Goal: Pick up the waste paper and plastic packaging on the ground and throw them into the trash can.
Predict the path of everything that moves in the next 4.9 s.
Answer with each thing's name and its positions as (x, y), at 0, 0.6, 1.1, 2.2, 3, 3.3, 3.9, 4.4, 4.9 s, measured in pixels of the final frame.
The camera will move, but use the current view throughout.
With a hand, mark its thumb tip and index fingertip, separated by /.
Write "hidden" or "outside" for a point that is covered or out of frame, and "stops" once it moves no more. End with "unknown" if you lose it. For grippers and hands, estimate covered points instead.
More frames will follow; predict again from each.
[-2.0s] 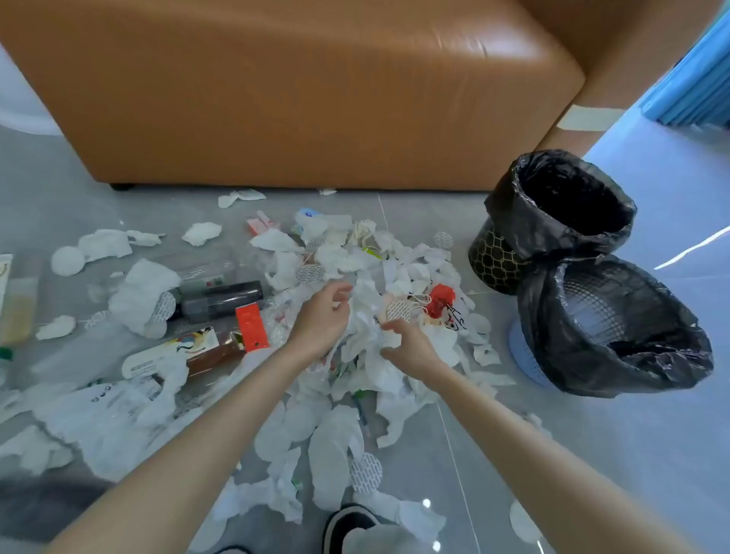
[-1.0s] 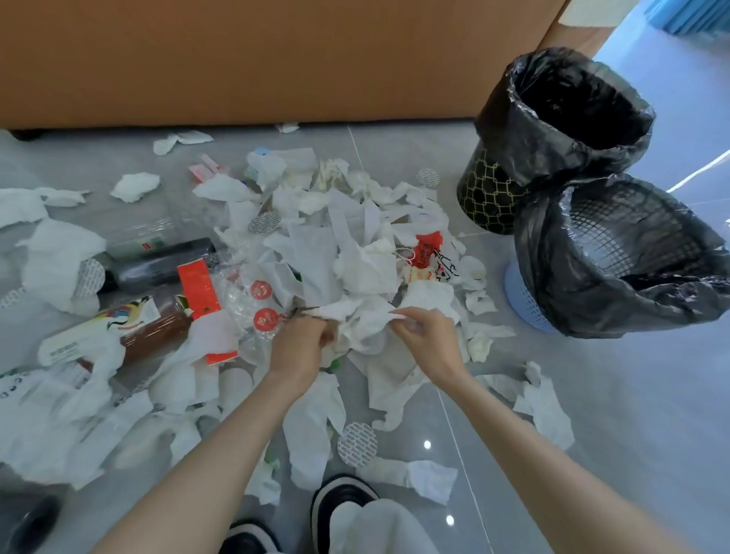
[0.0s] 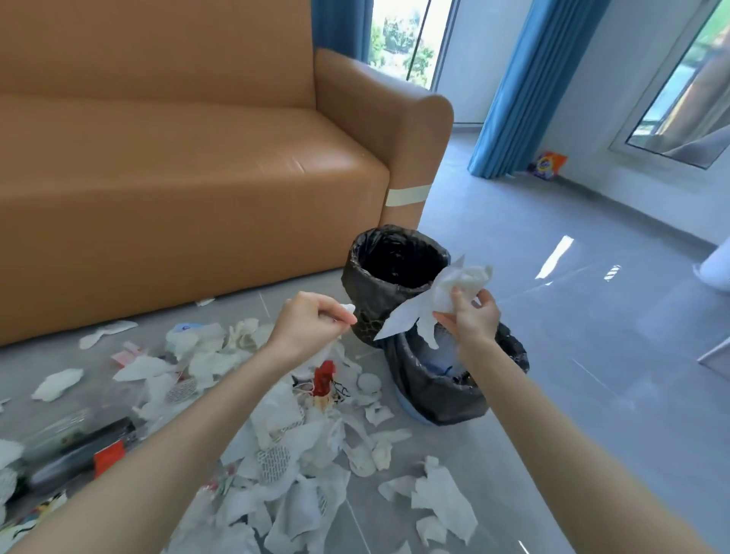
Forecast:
blue mesh trash can with black liner: (447, 375) (461, 362) (422, 409) (500, 398) stops
large thin white tissue: (439, 297) (448, 366) hidden hidden hidden hidden hidden hidden hidden
small white tissue: (346, 310) (405, 337) (423, 398) hidden hidden hidden hidden hidden hidden
torn white tissue: (440, 498) (440, 498) (440, 498) (440, 498) (410, 517) (390, 487) (442, 433) (512, 377) (519, 404)
ragged white paper scrap: hidden hidden hidden hidden (327, 488) (322, 500) (370, 458) (481, 364) (486, 407)
left hand: (347, 319)/(357, 320) (395, 336)/(403, 319) (413, 379)/(411, 359) (396, 434)/(399, 415) (322, 550)/(338, 495) outside/(312, 548) (361, 458)/(357, 457) (486, 358)/(484, 361) (496, 388)/(482, 355)
right hand: (458, 287)/(468, 286) (461, 402)/(447, 394) (432, 462)/(423, 452) (485, 464)/(490, 439) (423, 518)/(416, 517) (405, 485)/(403, 483) (462, 408)/(461, 415) (528, 386)/(533, 371) (534, 433)/(529, 415)

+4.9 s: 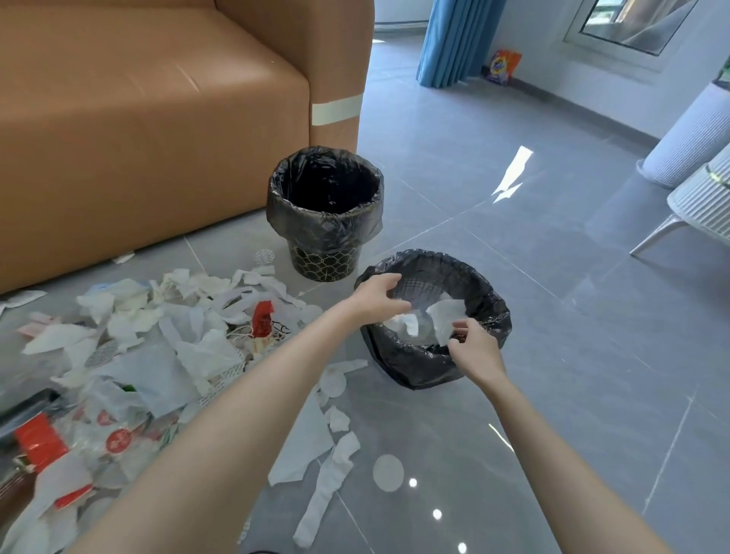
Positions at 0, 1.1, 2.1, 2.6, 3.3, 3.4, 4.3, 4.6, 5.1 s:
flat white tissue sheet: (303, 443) (298, 431) (297, 475) (309, 349) (396, 316) (396, 316) hidden hidden hidden
long white tissue strip: (327, 487) (327, 492) (331, 447) (361, 357) hidden hidden hidden hidden hidden
small white printed wrapper: hidden hidden (303, 405) (303, 405) (303, 405) (303, 405) (303, 403) (301, 410) (276, 386)
bunch of white tissues: hidden hidden hidden hidden hidden hidden (231, 416) (225, 425) (236, 434)
left hand: (410, 305)/(400, 275) (282, 459)/(296, 419) (277, 478)/(281, 465) (299, 361)/(306, 352) (363, 297)/(359, 279) (334, 306)/(336, 290) (242, 456)/(243, 411) (229, 467)/(236, 430) (252, 461)/(231, 426)
right hand: (454, 341)/(452, 325) (326, 505)/(323, 479) (341, 431)/(337, 422) (367, 349)/(363, 340) (432, 308)/(434, 291) (405, 315)/(404, 308) (317, 404)/(325, 380) (314, 416)/(323, 412) (292, 388)/(293, 381)

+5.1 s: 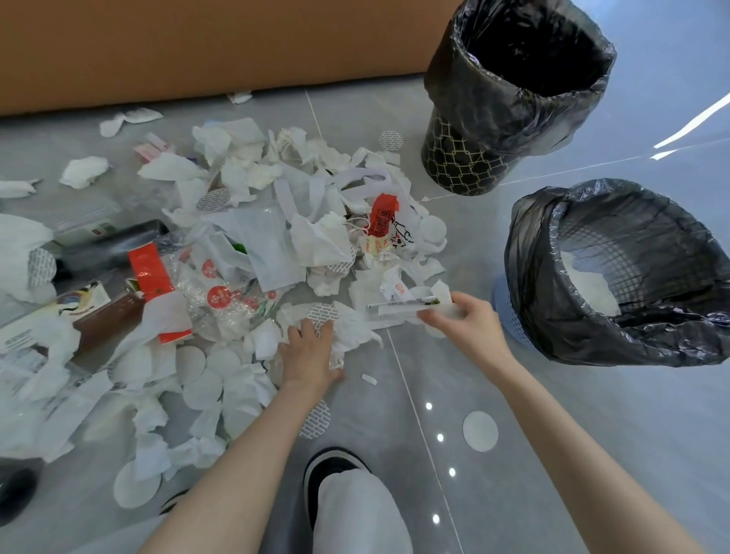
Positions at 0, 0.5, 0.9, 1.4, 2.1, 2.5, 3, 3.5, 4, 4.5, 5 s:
blue mesh trash can with black liner: (616, 274) (616, 274) (616, 274) (594, 279) (481, 282) (533, 272) (555, 277) stops
small white printed wrapper: (408, 305) (445, 258) (622, 210) hidden hidden hidden hidden hidden hidden hidden hidden
bunch of white tissues: (325, 328) (368, 317) (425, 253) (465, 222) (490, 283) (544, 278) (544, 278) hidden hidden hidden hidden
long crumpled white tissue: hidden hidden hidden hidden hidden (246, 421) (246, 421) (248, 424) (224, 361) (234, 343) (328, 232)
tissue scrap with round white pad: hidden hidden (317, 361) (317, 361) (317, 361) (317, 361) (317, 361) (300, 347) (292, 342) (308, 362) (394, 257)
left hand: (342, 364)/(326, 321) (333, 317)/(350, 304) (399, 223)/(431, 199) (461, 183)/(494, 154) (501, 251)/(489, 192) (448, 176)/(474, 145) (237, 263)/(257, 235) (251, 410)/(250, 365) (205, 359)/(200, 347) (214, 344)/(209, 338) (302, 226)/(299, 207)
right hand: (421, 311)/(424, 304) (453, 269)/(457, 269) (633, 222)/(638, 242) (574, 315)/(565, 301) (486, 357)/(473, 352) (524, 325)/(523, 299) (330, 311)/(321, 288) (305, 365)/(284, 346) (290, 345)/(292, 328) (305, 379)/(310, 347) (375, 255)/(401, 240)

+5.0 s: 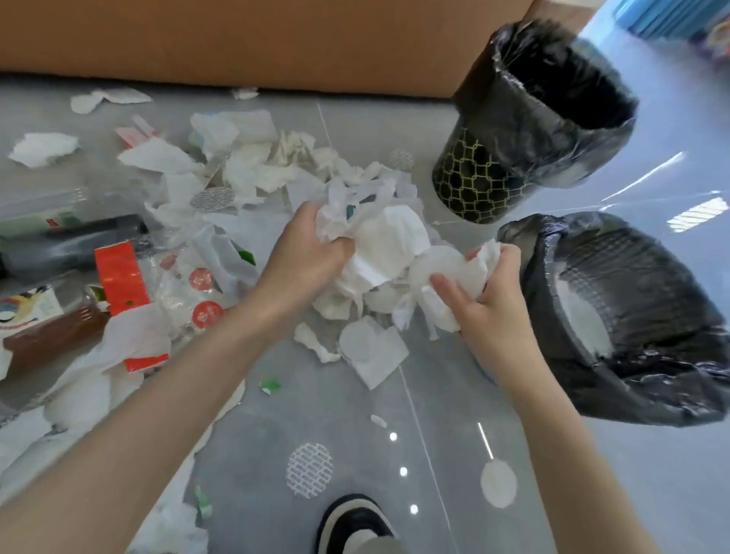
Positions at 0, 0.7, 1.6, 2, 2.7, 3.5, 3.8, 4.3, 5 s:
long crumpled white tissue: (379, 242) (606, 305) hidden hidden hidden hidden hidden hidden hidden
white paper square with round pad: (372, 350) (372, 350) (372, 350) (364, 347) (274, 346) (369, 248) (554, 239) (654, 337) hidden
crumpled white tissue: (125, 337) (125, 337) (125, 337) (125, 337) (159, 373) (250, 246) (460, 213) (619, 282) (586, 302)
left hand: (352, 232)/(350, 209) (611, 244)/(596, 215) (290, 311)/(303, 290) (240, 342)/(237, 319) (122, 418)/(150, 372) (204, 227)/(217, 237) (484, 189)/(481, 209) outside/(678, 243) (495, 333)/(498, 333)
right hand: (436, 273)/(467, 259) (673, 282)/(692, 266) (377, 337)/(383, 310) (363, 357)/(366, 334) (258, 362)/(261, 339) (344, 279)/(364, 230) (547, 255)/(570, 216) (705, 327)/outside (545, 457)/(528, 437)

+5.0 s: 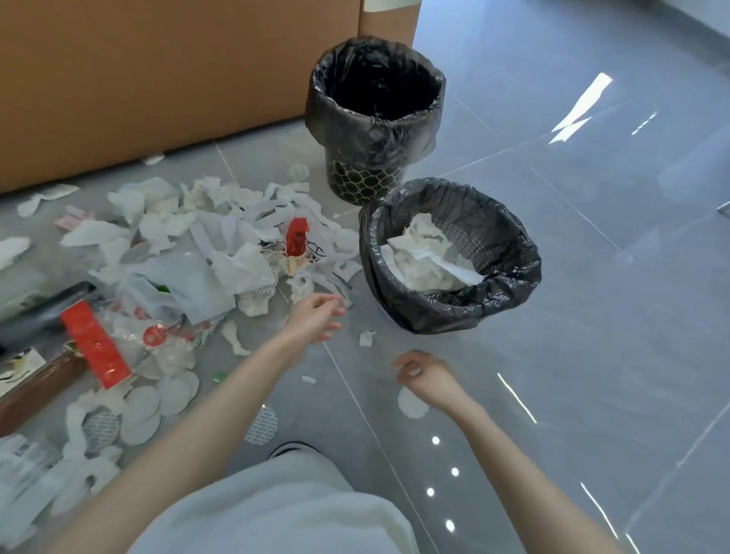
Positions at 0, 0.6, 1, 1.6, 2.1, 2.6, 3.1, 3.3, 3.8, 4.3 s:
round white pad: (413, 402) (392, 395) (361, 355) (357, 360) (316, 361) (295, 339) (299, 359) (282, 348) (394, 230) hidden
round printed foil seal: (262, 425) (262, 425) (262, 425) (262, 425) (262, 427) (268, 432) (264, 430) (253, 399) (339, 220) (417, 280)
left hand: (333, 299)/(343, 298) (302, 365)/(311, 349) (301, 383)/(306, 362) (305, 377)/(305, 374) (262, 428)/(259, 423) (265, 438)/(261, 419) (262, 434)/(248, 427) (253, 401)/(242, 400) (345, 226)/(330, 229) (352, 223)/(356, 205)
right hand: (402, 375)/(395, 365) (392, 389)/(394, 384) (360, 351)/(361, 341) (360, 353)/(354, 347) (311, 356)/(316, 343) (299, 334)/(279, 310) (292, 352)/(286, 343) (273, 341)/(264, 335) (387, 216)/(384, 199) (418, 232)/(409, 214)

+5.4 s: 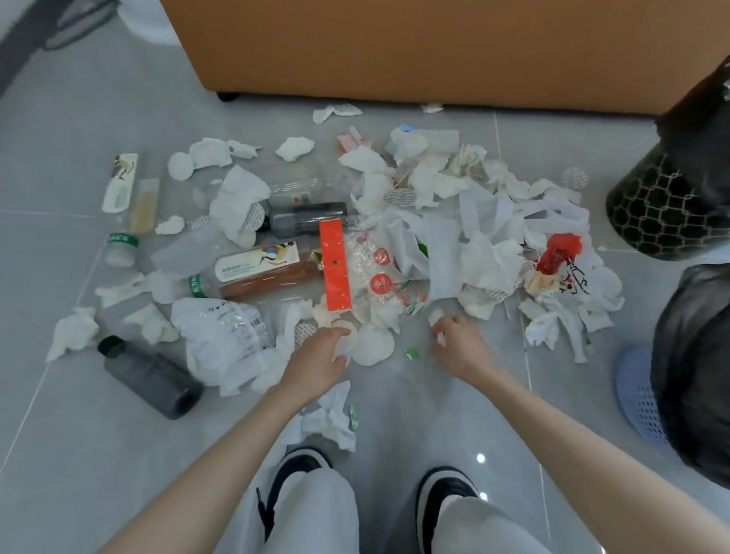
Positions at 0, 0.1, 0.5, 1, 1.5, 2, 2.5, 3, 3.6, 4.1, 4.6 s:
round white pads: (344, 339) (345, 340) (344, 347) (340, 369) (339, 379) (336, 365) (372, 304) (699, 225) hidden hidden hidden
twisted tissue scrap with round pads: (437, 324) (432, 332) (369, 344) (369, 343) (377, 348) (387, 351) (425, 322) outside hidden hidden hidden
left hand: (344, 354)/(348, 327) (338, 354)/(344, 327) (337, 359)/(344, 320) (337, 378)/(336, 348) (335, 390)/(331, 360) (341, 363)/(335, 342) (384, 303)/(376, 279) (719, 213)/(722, 190) outside (493, 271)/(501, 265) (350, 391)/(354, 365)
right hand: (435, 346)/(436, 334) (437, 349)/(433, 344) (372, 367)/(377, 335) (373, 357)/(367, 339) (375, 355)/(386, 329) (385, 365)/(396, 344) (425, 335)/(434, 312) outside outside (616, 307)/(605, 290) (423, 383)/(419, 359)

